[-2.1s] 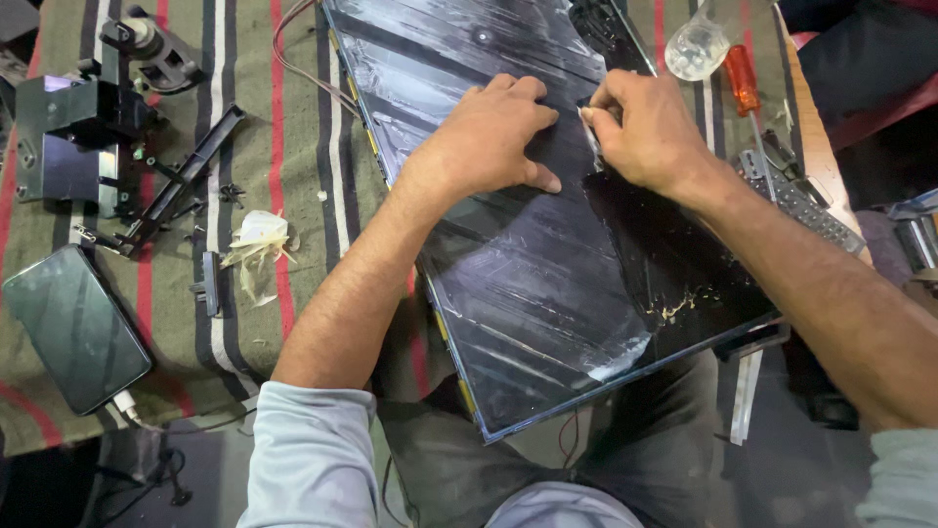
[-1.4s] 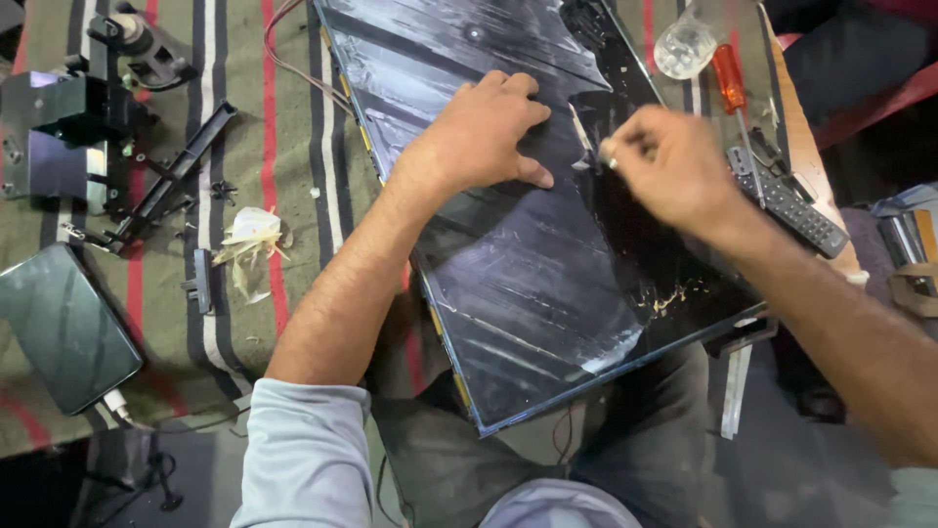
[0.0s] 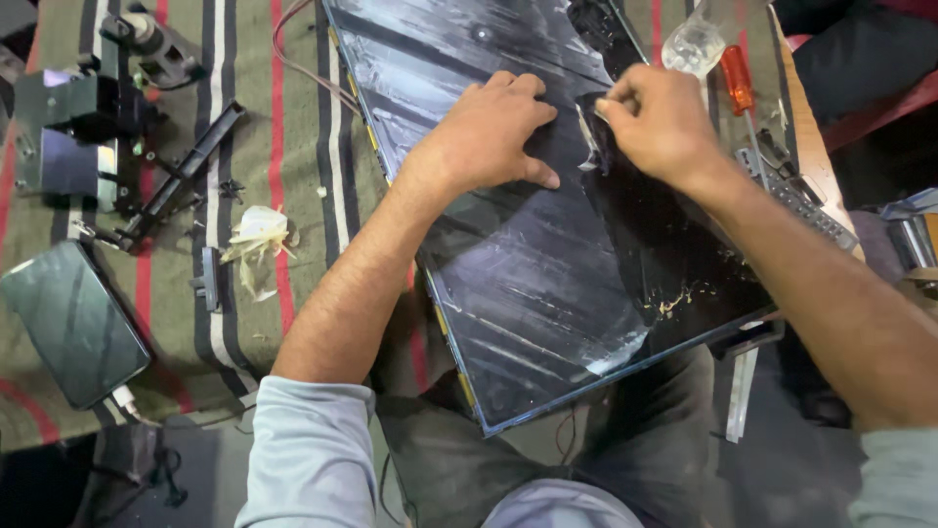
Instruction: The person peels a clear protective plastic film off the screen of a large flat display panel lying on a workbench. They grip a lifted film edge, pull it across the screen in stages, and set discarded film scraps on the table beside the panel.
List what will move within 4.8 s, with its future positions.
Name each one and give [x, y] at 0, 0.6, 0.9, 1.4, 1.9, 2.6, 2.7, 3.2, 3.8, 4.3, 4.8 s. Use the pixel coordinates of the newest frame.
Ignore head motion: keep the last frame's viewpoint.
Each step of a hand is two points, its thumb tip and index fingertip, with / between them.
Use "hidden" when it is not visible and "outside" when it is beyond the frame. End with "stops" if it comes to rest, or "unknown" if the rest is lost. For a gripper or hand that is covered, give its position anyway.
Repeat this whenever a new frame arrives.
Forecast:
small razor blade: [598, 109] [582, 124] [594, 148] [596, 104] [588, 127] [612, 111] [590, 103] [591, 133] [609, 157] [587, 115] [598, 167]
left hand: [549, 187]/[550, 117] [551, 189]/[552, 120] [550, 188]/[550, 116] [548, 188]/[548, 117] [557, 186]/[554, 123] [555, 185]/[553, 119] [554, 186]/[550, 120] [555, 185]/[550, 125] [560, 185]/[553, 122] [557, 185]/[552, 122] [551, 163]/[567, 108]
right hand: [599, 99]/[611, 97] [590, 122]/[599, 121] [601, 141]/[605, 141] [597, 98]/[609, 99] [596, 126]/[605, 127] [614, 106]/[627, 108] [594, 99]/[607, 98] [598, 129]/[604, 130] [617, 153]/[625, 154] [593, 114]/[605, 117] [608, 167]/[619, 165]

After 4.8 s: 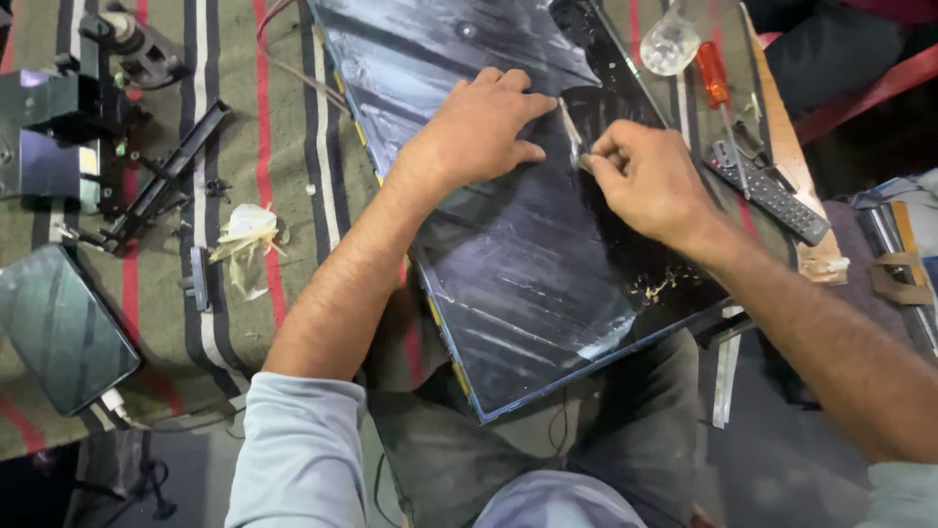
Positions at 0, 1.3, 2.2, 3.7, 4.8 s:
small razor blade: [582, 161] [585, 138] [587, 139] [575, 95] [585, 108]
crumpled yellowish film scrap: [570, 132] [558, 145] hidden [278, 138] [314, 190]
left hand: [536, 159]/[551, 104] [522, 133]/[537, 130] [543, 155]/[541, 148] [284, 132]/[281, 133] [502, 177]/[510, 99]
right hand: [591, 162]/[602, 160] [588, 137]/[596, 143] [587, 134]/[593, 140] [588, 91]/[589, 94] [592, 109]/[599, 107]

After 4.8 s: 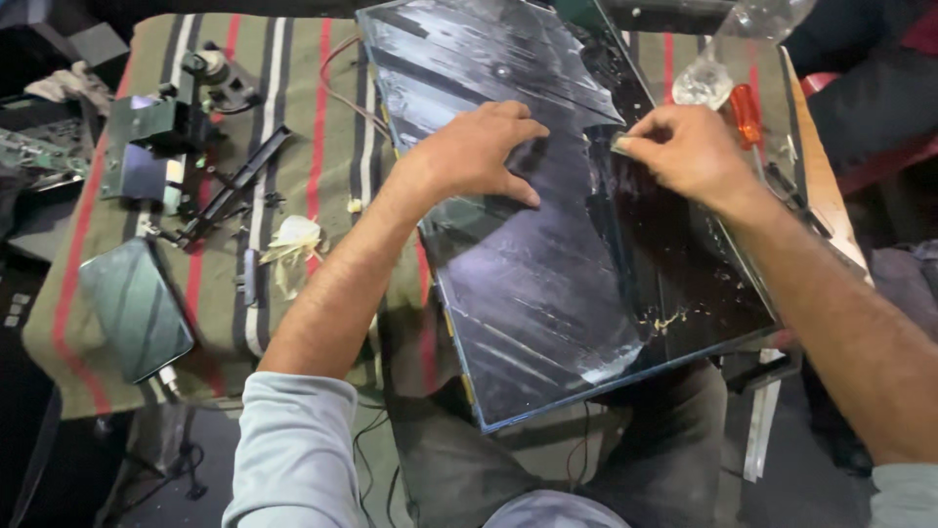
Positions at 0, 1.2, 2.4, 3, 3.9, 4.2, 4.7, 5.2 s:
small razor blade: [619, 142] [602, 146] [613, 169] [612, 146] [628, 171] [610, 151] [606, 184] hidden
left hand: [531, 204]/[544, 131] [539, 207]/[545, 135] [547, 206]/[552, 135] [545, 205]/[548, 134] [546, 203]/[551, 133] [547, 205]/[552, 133] [540, 203]/[545, 134] [636, 204]/[653, 185]
right hand: [625, 143]/[633, 142] [604, 145]/[615, 145] [613, 165]/[625, 166] [615, 140]/[628, 141] [625, 166]/[640, 167] [611, 149]/[625, 149] [606, 183]/[619, 183] [598, 204]/[594, 184]

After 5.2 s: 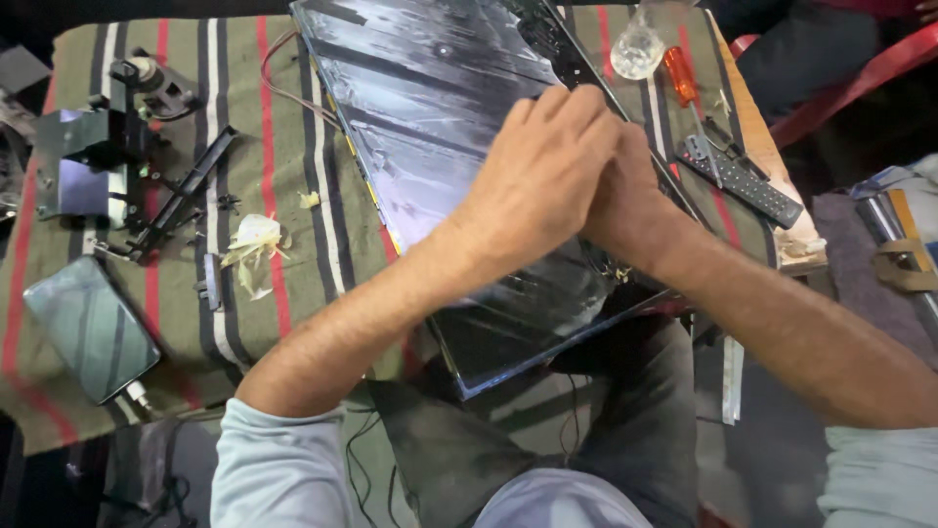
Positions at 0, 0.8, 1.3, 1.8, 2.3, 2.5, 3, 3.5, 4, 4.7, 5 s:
small razor blade: hidden hidden [562, 132] [549, 128] [561, 149] [566, 159] [564, 123] [564, 149] [570, 125] [562, 150] [583, 142]
left hand: [589, 165]/[603, 145] [622, 206]/[623, 112] [523, 170]/[524, 114] [495, 163]/[488, 108] [507, 162]/[495, 108] [511, 164]/[499, 110] stops
right hand: [557, 177]/[550, 157] [549, 149]/[551, 133] [565, 130]/[576, 122] [552, 126]/[564, 126] [563, 143]/[574, 142] [570, 161]/[581, 161] [566, 119]/[579, 119] [571, 148]/[580, 148] [573, 121]/[588, 119] [571, 149]/[582, 151] [580, 137]/[593, 137]

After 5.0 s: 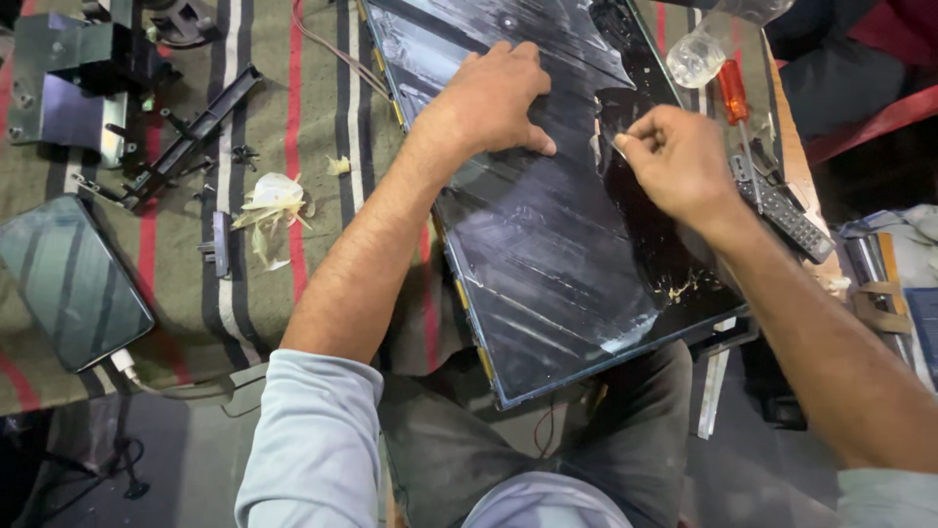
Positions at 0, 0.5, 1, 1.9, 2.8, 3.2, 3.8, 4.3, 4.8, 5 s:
small razor blade: [617, 145] [598, 130] [605, 168] [630, 150] [644, 130] [606, 138] [605, 134] [600, 133] [590, 134] [592, 131]
thin translucent film strip: [596, 144] [596, 144] [596, 144] hidden [586, 147] [599, 149] [595, 147] [594, 140] [557, 120] [525, 103]
left hand: [546, 153]/[538, 96] [546, 155]/[539, 97] [544, 150]/[540, 97] [580, 157]/[584, 149] [579, 154]/[579, 148] [580, 148]/[584, 145] [579, 146]/[582, 141] [569, 141]/[577, 136] [548, 112]/[548, 102] [523, 96]/[536, 80]
right hand: [615, 139]/[627, 141] [602, 128]/[612, 130] [612, 165]/[622, 164] [629, 133]/[633, 147] [645, 132]/[647, 139] [608, 141]/[610, 142] [607, 132]/[612, 139] [600, 133]/[604, 140] stops

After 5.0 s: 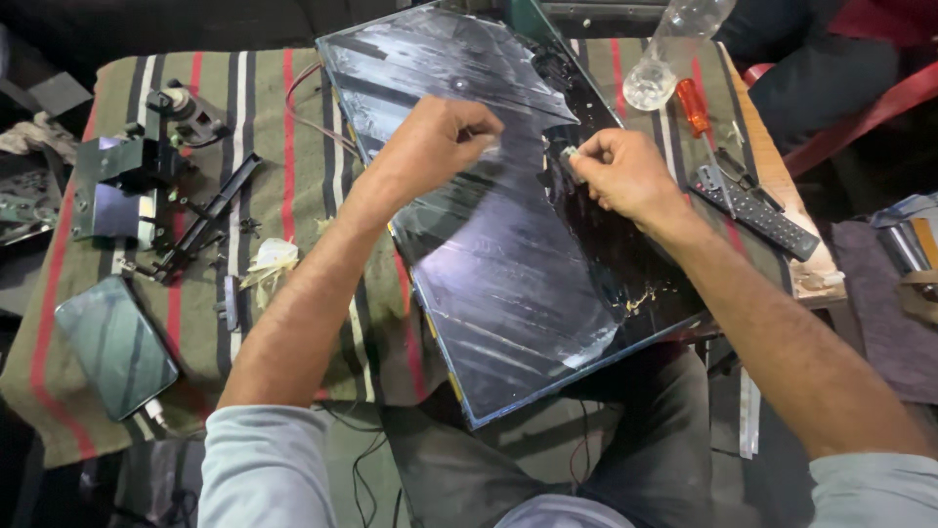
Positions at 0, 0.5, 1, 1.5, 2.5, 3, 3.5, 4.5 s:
small razor blade: [572, 160] [576, 161] [568, 163] [566, 166] [580, 156] [583, 152] [569, 164] [548, 160]
thin translucent film strip: [491, 148] hidden hidden hidden [317, 223] [315, 226] stops
left hand: [495, 140]/[505, 124] [525, 169]/[534, 165] [513, 171]/[531, 164] [514, 159]/[529, 153] [315, 219]/[310, 219] [290, 221]/[287, 215] [297, 209]/[292, 206] [546, 381]/[553, 308]
right hand: [574, 160]/[578, 168] [576, 157]/[579, 165] [568, 158]/[572, 168] [568, 160]/[573, 169] [585, 152]/[583, 150] [585, 147]/[584, 141] [567, 161]/[572, 155] [543, 153]/[555, 152]

